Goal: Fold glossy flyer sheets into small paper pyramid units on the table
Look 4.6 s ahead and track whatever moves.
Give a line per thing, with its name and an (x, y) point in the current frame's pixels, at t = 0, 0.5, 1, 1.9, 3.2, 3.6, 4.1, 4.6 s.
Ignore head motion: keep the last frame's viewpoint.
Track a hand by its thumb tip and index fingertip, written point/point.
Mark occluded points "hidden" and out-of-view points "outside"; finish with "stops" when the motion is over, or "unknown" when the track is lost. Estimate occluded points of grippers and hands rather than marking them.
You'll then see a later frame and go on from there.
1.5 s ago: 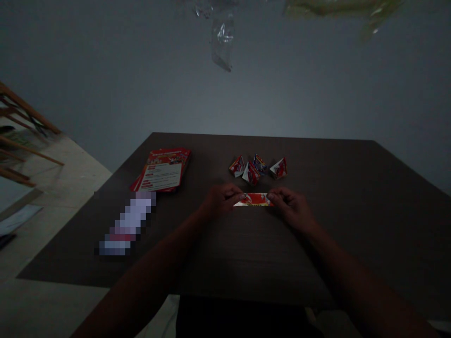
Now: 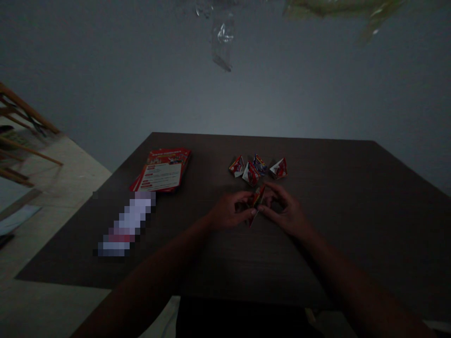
folded paper pyramid unit: (256, 202) (253, 205) (254, 210) (255, 212) (259, 210) stops
left hand: (255, 213)/(258, 199) (253, 208)/(256, 203) (252, 205)/(251, 208) (251, 206)/(251, 210) (254, 203)/(257, 206) (251, 203)/(257, 204) (253, 197)/(254, 205) (252, 196)/(255, 204)
right hand: (260, 208)/(263, 184) (261, 206)/(258, 194) (258, 206)/(260, 209) (259, 208)/(261, 210) (258, 204)/(263, 200) (258, 203)/(258, 199) (258, 197)/(256, 203) (258, 197)/(256, 204)

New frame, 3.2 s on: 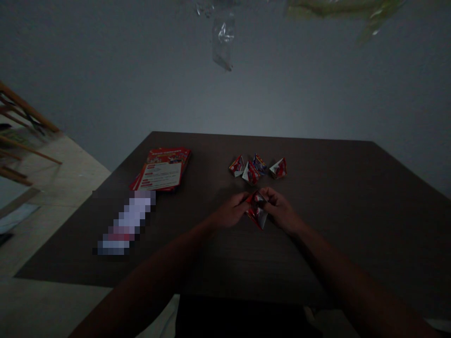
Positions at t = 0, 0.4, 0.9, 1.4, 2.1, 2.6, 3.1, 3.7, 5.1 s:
left hand: (253, 203)/(256, 205) (251, 202)/(256, 204) (252, 196)/(253, 204) (252, 195)/(254, 203) (251, 200)/(253, 206) (253, 196)/(255, 201) (251, 204)/(252, 203) (253, 203)/(255, 198) (257, 200)/(256, 192)

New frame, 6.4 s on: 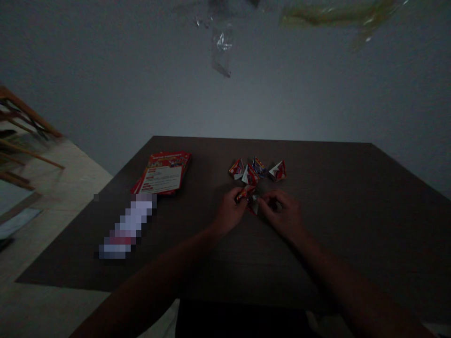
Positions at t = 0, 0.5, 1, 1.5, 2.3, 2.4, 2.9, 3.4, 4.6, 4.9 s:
folded paper pyramid unit: (250, 199) (253, 196) (256, 199) (255, 199) (256, 201) (255, 201) (255, 203) (255, 201) (247, 208) (247, 207)
left hand: (246, 197)/(250, 194) (255, 202)/(255, 197) (253, 198)/(254, 201) (252, 196)/(253, 201) (253, 198)/(253, 203) (253, 197)/(253, 203) (254, 199)/(255, 204) (253, 197)/(253, 200) (248, 192)/(253, 196) (246, 193)/(249, 195)
right hand: (259, 201)/(262, 202) (261, 199)/(258, 198) (261, 203)/(256, 199) (262, 205)/(256, 199) (261, 205)/(255, 203) (261, 205)/(254, 203) (259, 207)/(251, 203) (260, 206)/(254, 201) (251, 211)/(242, 208) (247, 211)/(243, 209)

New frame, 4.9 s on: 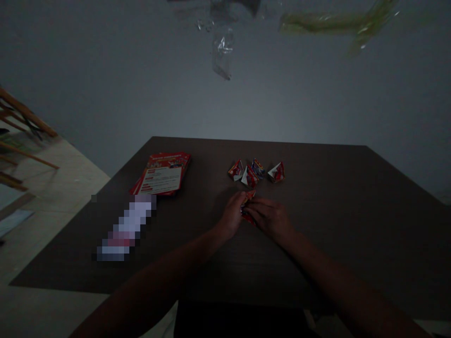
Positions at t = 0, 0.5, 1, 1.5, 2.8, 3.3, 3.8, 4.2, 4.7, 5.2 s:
folded paper pyramid unit: (247, 208) (248, 209) (245, 206) (241, 202) (248, 212) (248, 212) (248, 212) (241, 207) (249, 215) (257, 200)
right hand: (248, 211)/(244, 210) (250, 212)/(243, 211) (248, 213)/(244, 206) (253, 211)/(249, 205) (248, 213)/(243, 212) (247, 213)/(243, 212) (246, 214)/(243, 213) (260, 203)/(257, 198) (260, 199)/(257, 198) (270, 190)/(270, 196)

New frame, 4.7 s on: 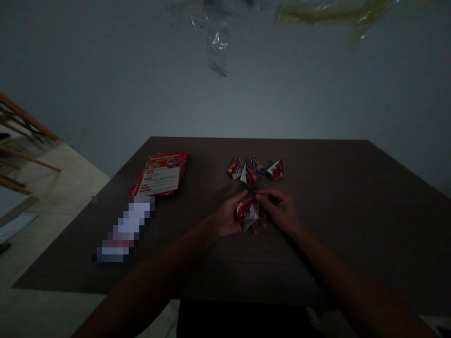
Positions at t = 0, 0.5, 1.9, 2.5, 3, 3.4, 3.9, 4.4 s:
folded paper pyramid unit: (247, 213) (257, 199) (271, 180) (267, 175) stops
left hand: (246, 191)/(264, 205) (247, 196)/(244, 185) (248, 200)/(246, 190) (247, 202)/(247, 203) (242, 204)/(242, 205) (202, 190)/(200, 192) (172, 186)/(170, 189) (178, 184)/(175, 185)
right hand: (258, 197)/(255, 196) (269, 188)/(269, 193) (288, 179)/(292, 183) (277, 183)/(278, 199) (261, 188)/(266, 204) (258, 185)/(261, 200) (261, 184)/(263, 199) (263, 184)/(266, 199)

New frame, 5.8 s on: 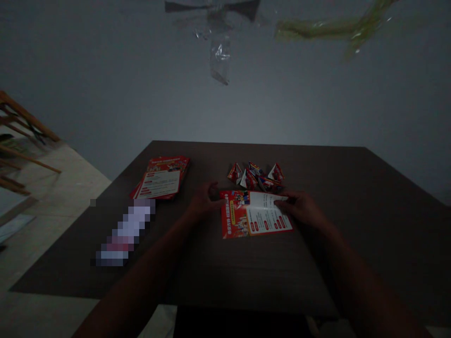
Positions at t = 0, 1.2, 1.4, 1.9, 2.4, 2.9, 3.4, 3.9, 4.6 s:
red glossy flyer sheet: (255, 213) (257, 189) (257, 188) (257, 195) (259, 200) (251, 203) (250, 206) (252, 206) (255, 204)
left hand: (226, 201)/(219, 186) (231, 192)/(231, 186) (226, 187)/(228, 186) (223, 184)/(222, 191) (234, 192)/(233, 193) (242, 195)/(243, 195) (244, 197)/(243, 196) (239, 194)/(240, 197) (242, 198)/(242, 198)
right hand: (277, 204)/(275, 202) (282, 193)/(284, 191) (284, 190)/(287, 189) (286, 187)/(288, 187) (279, 191)/(278, 197) (257, 206)/(261, 197) (251, 207)/(255, 196) (260, 201)/(260, 188) (258, 201)/(263, 192)

